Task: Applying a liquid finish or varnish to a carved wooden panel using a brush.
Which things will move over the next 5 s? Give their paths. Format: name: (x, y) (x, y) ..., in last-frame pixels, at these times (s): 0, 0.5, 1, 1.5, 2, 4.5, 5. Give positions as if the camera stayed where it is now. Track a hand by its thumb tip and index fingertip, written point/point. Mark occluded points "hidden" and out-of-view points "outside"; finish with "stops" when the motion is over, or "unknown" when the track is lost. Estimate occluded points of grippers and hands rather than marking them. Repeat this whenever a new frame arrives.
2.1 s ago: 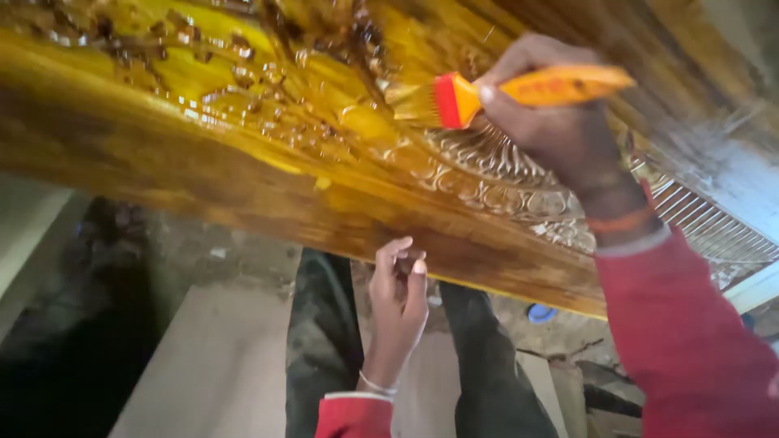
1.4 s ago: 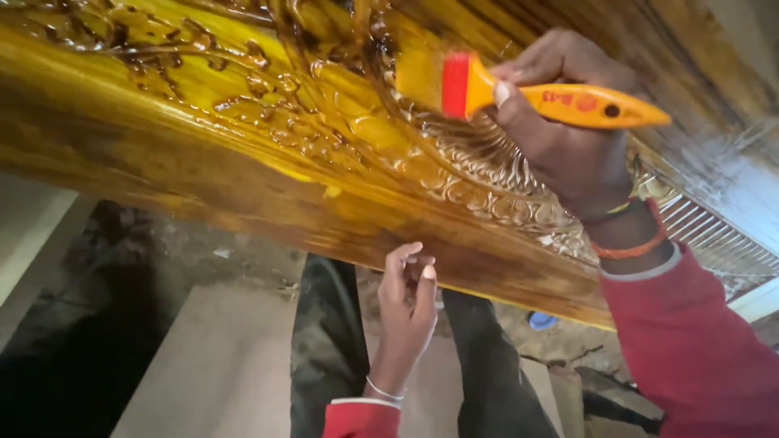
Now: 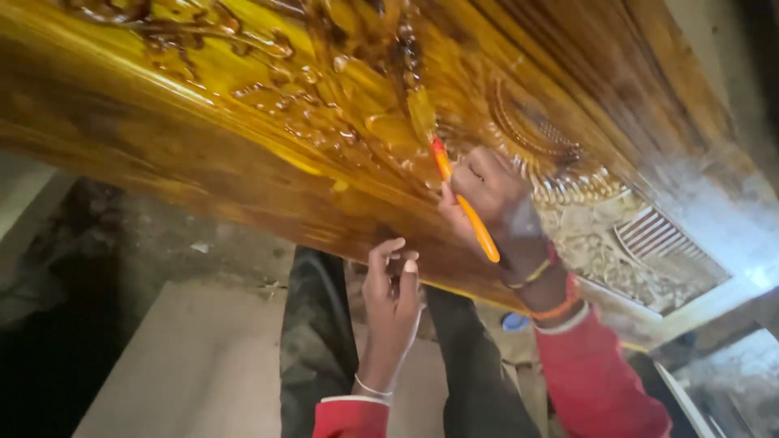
orange paintbrush with red ferrule: (452, 180) (483, 175) (439, 44) (440, 68) (505, 96) hidden (549, 171)
left hand: (410, 263)/(403, 245) (409, 258)/(400, 239) (407, 260)/(400, 240) (404, 258)/(397, 238) (407, 256)/(399, 236) (466, 301)/(470, 275) (444, 309)/(445, 291)
right hand: (455, 192)/(465, 188) (465, 173)/(478, 167) (449, 55)/(463, 38) (428, 81)/(433, 69) (457, 118)/(462, 112) outside (538, 174)/(547, 167)

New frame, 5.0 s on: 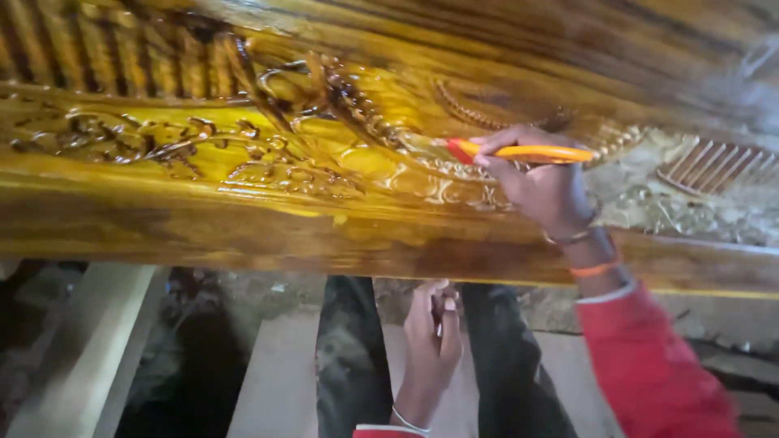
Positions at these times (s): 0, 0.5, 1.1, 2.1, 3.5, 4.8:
orange paintbrush with red ferrule: (497, 152) (480, 118) (602, 182) (633, 211) (589, 181) (452, 67)
left hand: (449, 304)/(447, 286) (439, 308)/(438, 292) (438, 303)/(434, 282) (443, 298)/(442, 284) (426, 290)/(422, 274) (408, 295)/(403, 280)
right hand: (488, 158)/(492, 149) (472, 127)/(471, 123) (592, 183)/(597, 183) (612, 198)/(616, 202) (555, 179)/(567, 178) (427, 118)/(441, 113)

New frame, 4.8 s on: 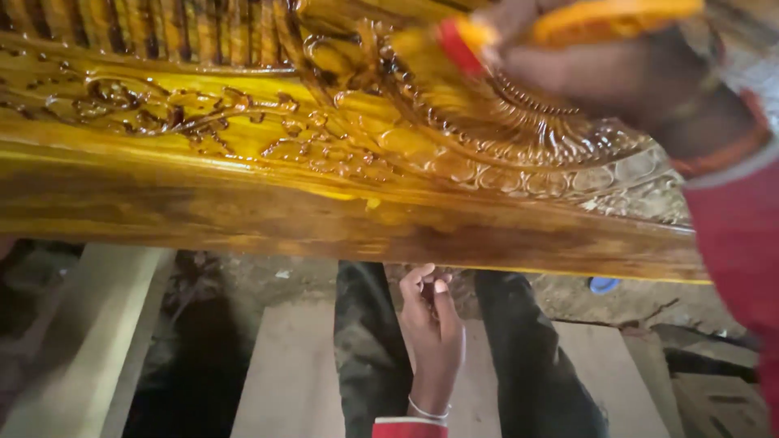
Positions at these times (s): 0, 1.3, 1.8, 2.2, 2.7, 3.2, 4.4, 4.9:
orange paintbrush with red ferrule: (529, 33) (583, 208) (493, 173) (487, 70) outside (525, 29) hidden hidden
left hand: (439, 283)/(433, 267) (446, 271)/(439, 255) (446, 279)/(441, 260) (445, 273)/(441, 255) (433, 259)/(430, 244) (424, 258)/(421, 242) (442, 238)/(438, 220) (486, 246)/(478, 236)
right hand: (493, 89)/(508, 84) (577, 220)/(572, 212) (489, 165)/(498, 168) unknown

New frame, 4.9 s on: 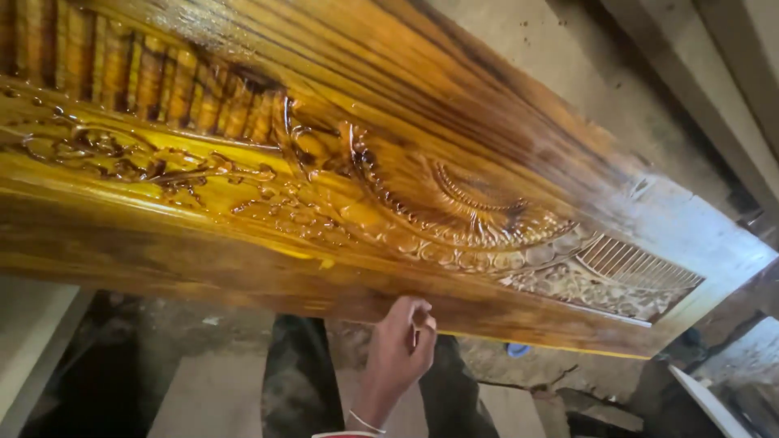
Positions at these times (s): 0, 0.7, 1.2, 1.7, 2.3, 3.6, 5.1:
orange paintbrush with red ferrule: hidden outside outside (718, 116) (467, 272) (490, 299) (550, 293)
left hand: (431, 318)/(425, 308) (442, 344)/(434, 337) (446, 349)/(436, 346) (448, 355)/(435, 353) (448, 376)/(430, 374) (439, 384)/(421, 386) (429, 380)/(412, 384)

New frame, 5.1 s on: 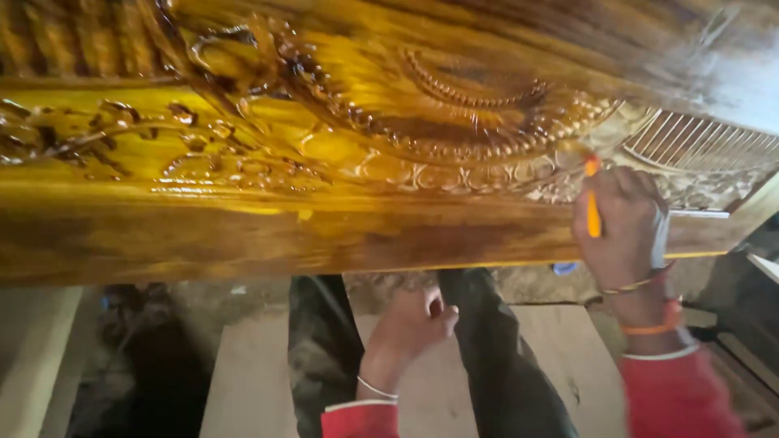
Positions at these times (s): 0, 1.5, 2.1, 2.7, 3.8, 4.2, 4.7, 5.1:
orange paintbrush with red ferrule: (592, 183) (482, 212) (520, 170) (448, 76) (437, 229) (502, 238) (506, 220) (525, 208)
left hand: (456, 312)/(438, 318) (448, 311)/(433, 315) (449, 309)/(440, 313) (450, 305)/(438, 311) (428, 270)/(420, 280) (426, 268)/(421, 283) (425, 270)/(422, 279) (429, 272)/(421, 290)
right hand: (586, 193)/(591, 186) (463, 194)/(475, 198) (494, 169)/(502, 168) (423, 103)/(417, 90) (427, 219)/(441, 227) (488, 229)/(507, 239) (487, 213)/(533, 197) (521, 199)/(534, 204)

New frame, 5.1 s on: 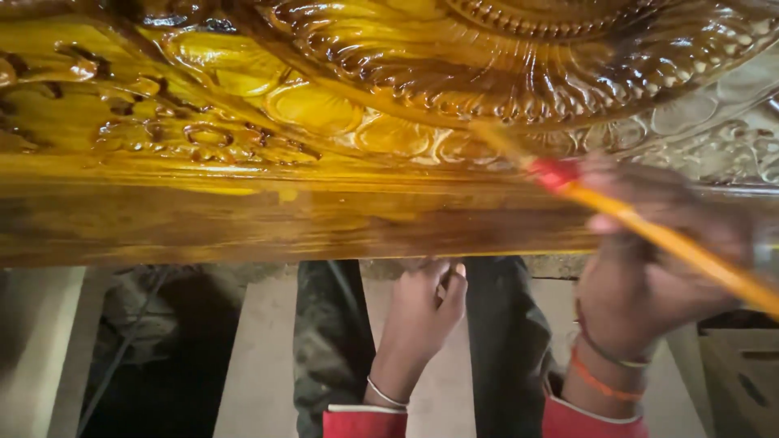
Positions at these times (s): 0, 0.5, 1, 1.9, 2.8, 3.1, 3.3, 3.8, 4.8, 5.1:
orange paintbrush with red ferrule: (615, 209) (625, 191) (604, 182) (634, 211) (546, 103) (656, 63) (729, 85) (671, 122) (733, 28) (693, 71)
left hand: (460, 268)/(449, 287) (463, 269)/(452, 285) (464, 266)/(454, 281) (460, 260)/(454, 274) (460, 260)/(455, 273) (459, 264)/(454, 276) (463, 263)/(461, 270) (465, 263)/(457, 281) (493, 281)/(467, 296) (497, 291)/(474, 305)
right hand: (612, 196)/(629, 202) (591, 172)/(614, 162) (583, 166)/(605, 172) (574, 170)/(592, 182) (521, 84)/(534, 75) (599, 97)/(624, 76) (720, 81)/(767, 61) (628, 124)/(665, 107) (689, 35)/(695, 40) (687, 51)/(685, 52)

